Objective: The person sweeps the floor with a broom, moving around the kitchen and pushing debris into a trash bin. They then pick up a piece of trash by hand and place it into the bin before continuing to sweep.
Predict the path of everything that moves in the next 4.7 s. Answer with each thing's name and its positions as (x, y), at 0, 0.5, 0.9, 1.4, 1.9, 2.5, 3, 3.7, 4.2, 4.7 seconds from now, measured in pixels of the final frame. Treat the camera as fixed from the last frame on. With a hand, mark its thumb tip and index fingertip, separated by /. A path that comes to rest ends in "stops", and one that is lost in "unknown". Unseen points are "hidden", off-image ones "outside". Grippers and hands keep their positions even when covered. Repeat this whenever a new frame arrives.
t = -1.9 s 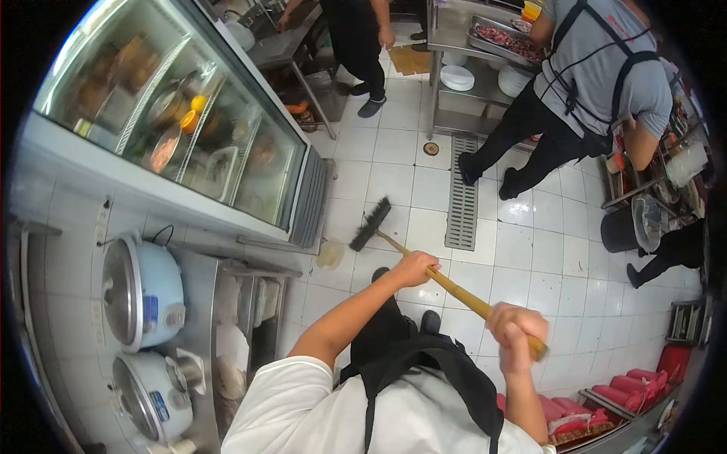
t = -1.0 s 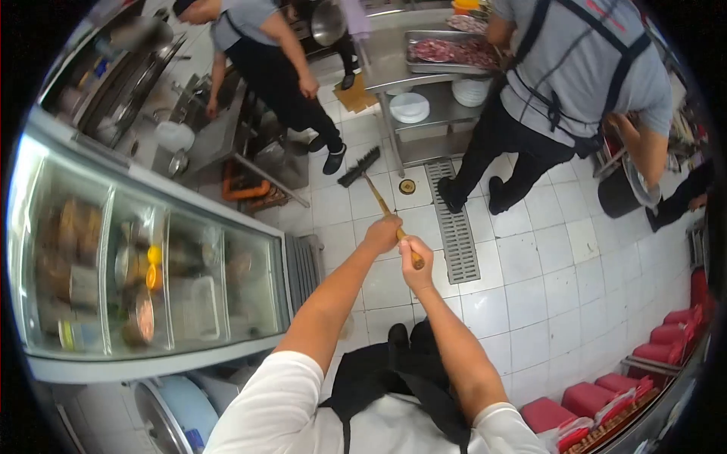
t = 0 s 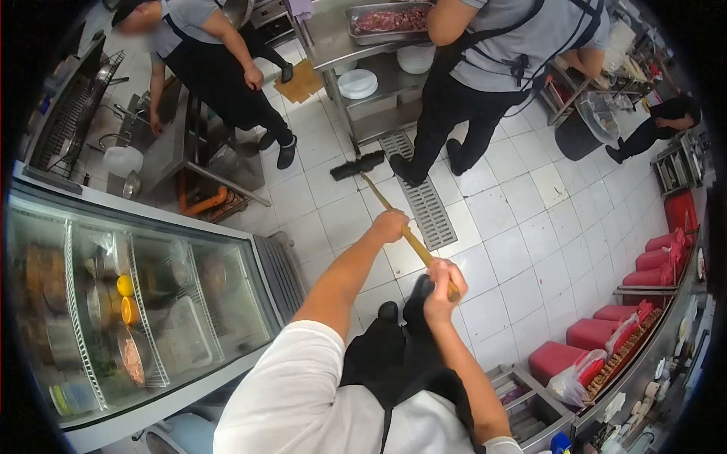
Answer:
broom with wooden handle and black bristles: (385, 203) (375, 279) (331, 204) (419, 300) (461, 313) (534, 295) (552, 353) (599, 249) (613, 313) (580, 353)
left hand: (409, 231)/(402, 230) (418, 313)/(405, 308) (357, 227)/(350, 222) (454, 329)/(447, 327) (490, 330)/(479, 333) (512, 287)/(512, 284) (515, 334)/(503, 332) (566, 255)/(560, 252) (563, 370)/(561, 362) (530, 371)/(532, 377)
right hand: (443, 263)/(434, 274) (456, 427)/(455, 433) (364, 260)/(363, 266) (534, 403)/(521, 418) (585, 447)/outside (545, 303)/(539, 329) (590, 409)/(593, 409) (608, 246)/(615, 254) unknown

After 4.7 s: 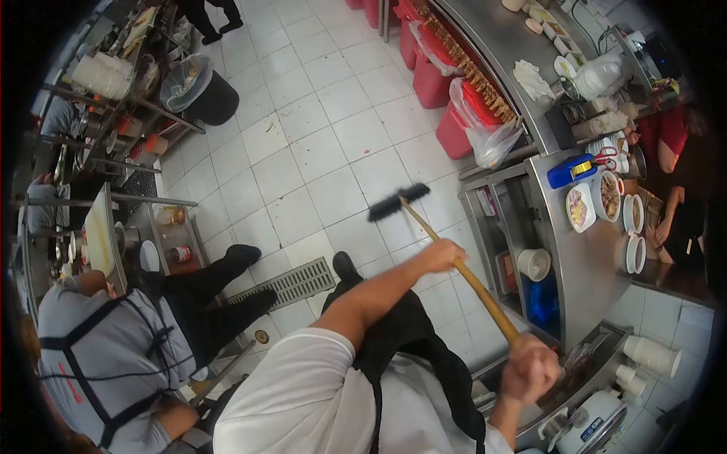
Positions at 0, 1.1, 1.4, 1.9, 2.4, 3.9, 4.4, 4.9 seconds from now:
broom with wooden handle and black bristles: (434, 236) (434, 98) (392, 46) (413, 86) (416, 19) (390, 58) (392, 91) (397, 100)
left hand: (451, 262)/(460, 258) (473, 140)/(474, 138) (432, 84)/(431, 81) (453, 132)/(453, 129) (456, 59)/(455, 56) (443, 93)/(443, 89) (432, 135)/(427, 131) (425, 132)/(423, 131)
right hand: (536, 358)/(530, 369) (560, 110)/(569, 131) (503, 55)/(506, 67) (541, 78)/(551, 92) (555, 15)/(562, 29) outside/(514, 12) (501, 105)/(511, 122) (499, 136)/(500, 148)

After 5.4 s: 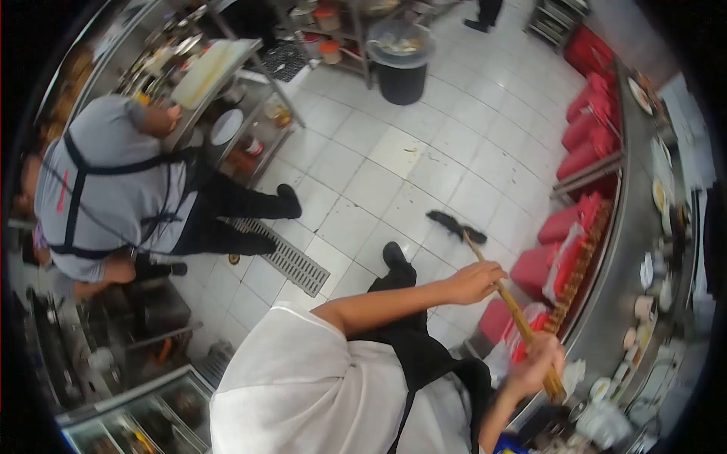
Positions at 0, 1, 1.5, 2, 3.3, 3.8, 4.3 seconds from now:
broom with wooden handle and black bristles: (483, 261) (350, 148) (396, 109) (415, 103) (337, 46) (306, 102) (345, 63)
left hand: (500, 292)/(507, 278) (272, 75)/(280, 115) (340, 63)/(350, 93) outside/(327, 38) (359, 72)/(359, 69) (341, 118)/(339, 121) (393, 76)/(389, 82)
right hand: (549, 338)/(535, 352) (338, 190)/(341, 191) (388, 143)/(386, 142) (384, 162)/(380, 162) outside (351, 73)/(355, 73) outside/(393, 3)

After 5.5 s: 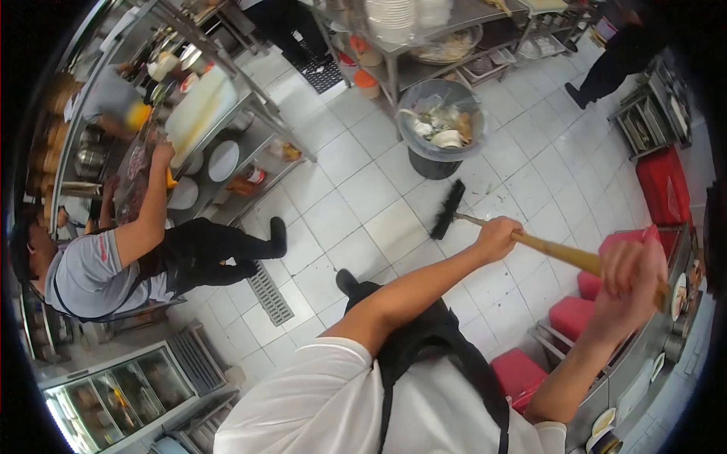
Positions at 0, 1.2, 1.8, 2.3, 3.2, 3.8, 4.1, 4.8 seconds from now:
broom with wooden handle and black bristles: (517, 235) (484, 198) (518, 152) (533, 202) (531, 371) (578, 295) (582, 354) (603, 320)
left hand: (515, 239)/(516, 238) (482, 223)/(469, 225) (520, 177)/(511, 177) (505, 247)/(495, 239) (485, 361)/(489, 356) (540, 307)/(539, 299) (544, 389)/(545, 380) (572, 320)/(570, 317)
right hand: (651, 255)/(633, 284) (413, 213)/(462, 241) (479, 151)/(494, 161) (535, 222)/(557, 262) outside (545, 402)/(540, 401) outside (621, 393)/(607, 397)

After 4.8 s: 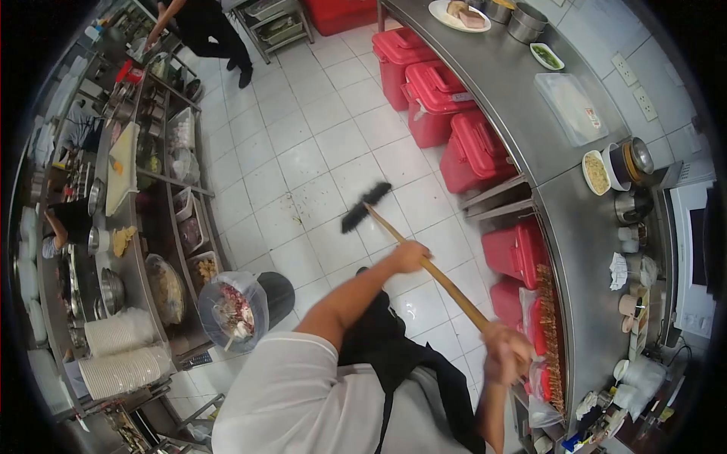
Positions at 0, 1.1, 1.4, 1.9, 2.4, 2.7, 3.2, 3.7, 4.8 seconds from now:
broom with wooden handle and black bristles: (425, 261) (532, 229) (494, 196) (481, 166) (376, 94) (427, 130) (364, 85) (397, 25) (335, 23)
left hand: (429, 262)/(426, 262) (511, 235)/(511, 232) (503, 216)/(502, 212) (503, 198)/(501, 193) (411, 115)/(403, 120) (474, 152)/(469, 152) (400, 102)/(396, 100) (447, 45)/(441, 46) (317, 58)/(306, 60)
right hand: (506, 347)/(501, 357) (630, 251)/(630, 263) (626, 251)/(624, 264) (615, 187)/(617, 204) (474, 99)/(473, 107) (556, 94)/(563, 117) (440, 64)/(447, 77) outside (331, 13)/(344, 19)

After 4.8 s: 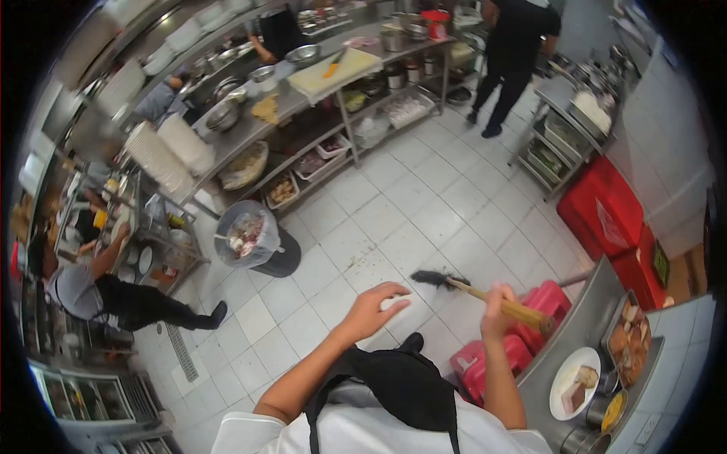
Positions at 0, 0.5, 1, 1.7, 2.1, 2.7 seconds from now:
broom with wooden handle and black bristles: (482, 295) (269, 335) (253, 330) (259, 333) (307, 265) (324, 239)
left hand: (406, 305)/(407, 291) (202, 340)/(213, 342) (201, 378)/(200, 387) (179, 372)/(191, 386) (227, 319)/(235, 334) (225, 270)/(236, 289)
right hand: (496, 285)/(493, 302) (283, 327)/(300, 333) (254, 346)/(266, 348) (260, 351)/(265, 352) (300, 296)/(294, 292) (309, 277)/(309, 276)

